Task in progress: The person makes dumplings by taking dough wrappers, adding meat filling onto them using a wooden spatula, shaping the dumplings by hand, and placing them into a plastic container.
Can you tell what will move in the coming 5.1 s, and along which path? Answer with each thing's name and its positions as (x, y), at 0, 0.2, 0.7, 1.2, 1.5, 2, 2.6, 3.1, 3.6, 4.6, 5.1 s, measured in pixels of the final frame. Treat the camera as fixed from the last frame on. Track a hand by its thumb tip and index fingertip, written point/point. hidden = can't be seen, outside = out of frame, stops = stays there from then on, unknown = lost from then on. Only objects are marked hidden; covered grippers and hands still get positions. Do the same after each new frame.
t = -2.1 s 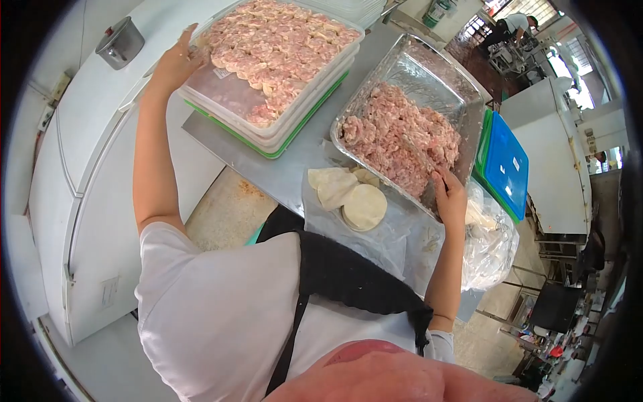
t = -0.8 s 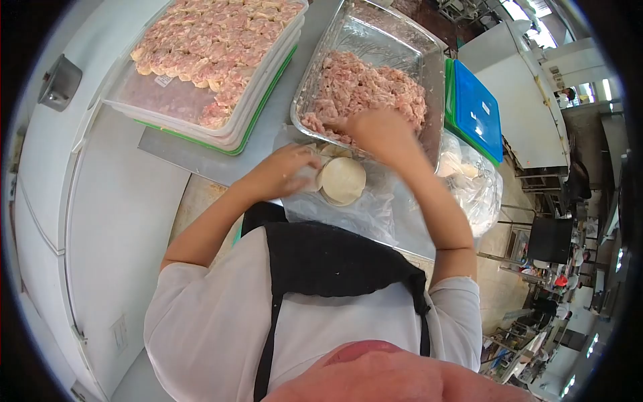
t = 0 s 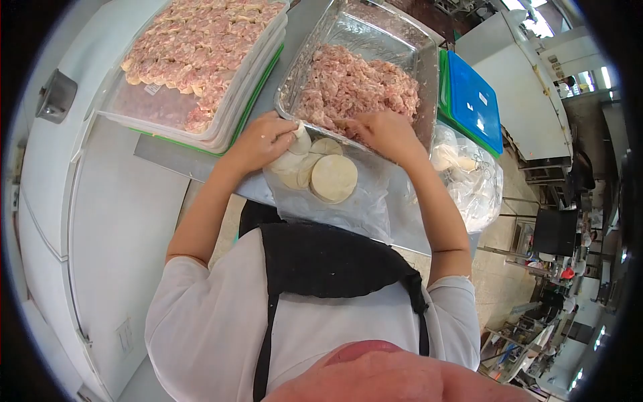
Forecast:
wooden spatula: (349, 125) (345, 131) (375, 120) (378, 95) (370, 93) (382, 83) (380, 115) (376, 121) (393, 127) (399, 112) (388, 112)
round dumpling wrapper: (298, 141) (293, 148) (317, 104) (340, 62) (331, 69) (346, 70) (342, 87) (343, 96) (335, 87) (347, 93) (117, 67)
left hand: (292, 136)/(295, 128) (287, 132)/(292, 128) (305, 86)/(314, 76) (314, 35)/(351, 37) (295, 36)/(332, 39) (361, 81)/(358, 44) (355, 108)/(354, 86) (355, 128)/(368, 95) (344, 107)/(342, 70) (362, 122)/(359, 95) (126, 69)/(115, 55)
right hand: (351, 123)/(360, 129) (357, 130)/(362, 137) (379, 124)/(371, 119) (394, 116)/(396, 103) (392, 115)/(394, 100) (411, 110)/(402, 110) (399, 134)/(401, 118) (393, 143)/(388, 129) (407, 133)/(410, 123) (432, 137)/(429, 124) (394, 114)/(394, 106)

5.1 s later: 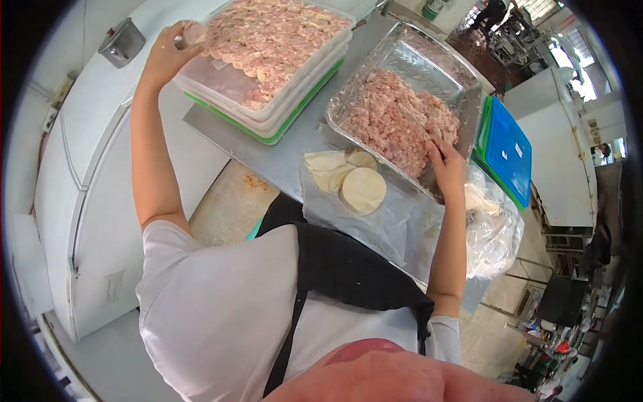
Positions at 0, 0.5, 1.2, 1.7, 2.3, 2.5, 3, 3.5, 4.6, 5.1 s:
wooden spatula: (426, 141) (418, 132) (422, 130) (419, 165) (384, 149) (405, 140) (430, 117) (419, 126) (422, 140) (427, 134)
round dumpling wrapper: hidden hidden (365, 191) (365, 191) (365, 191) (368, 161) (401, 103) (396, 94) (385, 106) (371, 95)
left hand: (202, 38)/(194, 23) (195, 43)/(189, 14) (181, 41)/(193, 15) (366, 181)/(374, 174) (372, 183)/(371, 182) (369, 152)/(373, 147) (392, 70)/(413, 78) (368, 58)/(405, 73) (389, 80)/(403, 89) (356, 63)/(384, 75)
right hand: (430, 143)/(432, 136) (430, 144)/(434, 140) (431, 141)/(434, 136) (432, 171)/(436, 177) (400, 153)/(405, 162) (415, 145)/(410, 142) (435, 127)/(422, 124) (429, 152)/(434, 138) (440, 162)/(444, 146) (441, 149)/(440, 144)

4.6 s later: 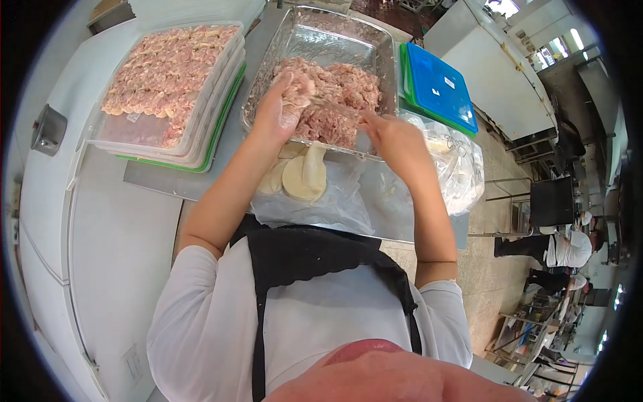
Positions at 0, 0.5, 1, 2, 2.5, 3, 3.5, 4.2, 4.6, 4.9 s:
wooden spatula: (338, 110) (345, 101) (310, 92) (320, 108) (316, 114) (345, 85) (352, 99) (344, 94) stops
round dumpling wrapper: (295, 92) (280, 87) (284, 81) (293, 98) (293, 104) (296, 95) (110, 94) (158, 121) (152, 123) (150, 121)
left hand: (286, 67)/(304, 69) (252, 64)/(283, 64) (255, 50)/(287, 57) (313, 107)/(311, 95) (312, 123)/(319, 98) (312, 111)/(310, 87) (121, 95)/(113, 75) (148, 136)/(152, 83) (159, 129)/(157, 77) (150, 140)/(156, 93)
right hand: (363, 123)/(362, 106) (364, 110)/(361, 106) (339, 113)/(336, 96) (344, 125)/(342, 108) (350, 128)/(347, 115) (376, 112)/(373, 94) (353, 106)/(353, 98) stops

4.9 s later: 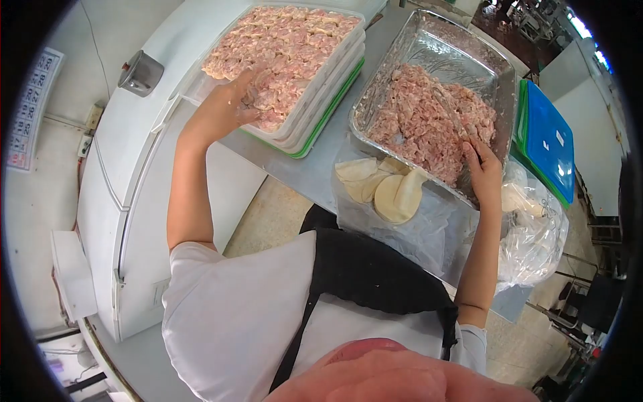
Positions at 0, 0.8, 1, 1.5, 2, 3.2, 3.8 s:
wooden spatula: (457, 125) (452, 125) (451, 125) (450, 126) (444, 137) (449, 163) (449, 119)
round dumpling wrapper: (251, 94) (252, 94) (252, 97) (247, 71) hidden hidden hidden
round dumpling wrapper: (408, 193) (408, 193) (408, 193) (408, 193) (408, 193) (385, 97) (414, 96)
left hand: (247, 115)/(261, 69) (255, 107)/(264, 65) (252, 112)/(266, 73) (242, 83)/(247, 46) (317, 133)/(329, 117) (381, 73)/(390, 73) (377, 58)/(416, 71)
right hand: (467, 144)/(468, 136) (466, 146)/(467, 138) (465, 146)/(466, 138) (464, 146)/(464, 138) (470, 154)/(470, 148) (459, 172)/(458, 178) (472, 150)/(475, 137)

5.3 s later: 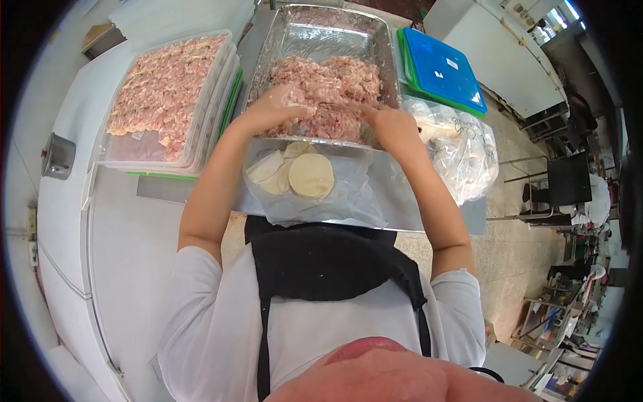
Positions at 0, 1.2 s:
wooden spatula: (342, 106) (317, 111)
left hand: (310, 112)/(305, 96) (298, 125)/(306, 91)
right hand: (368, 118)/(365, 105) (351, 129)/(346, 112)

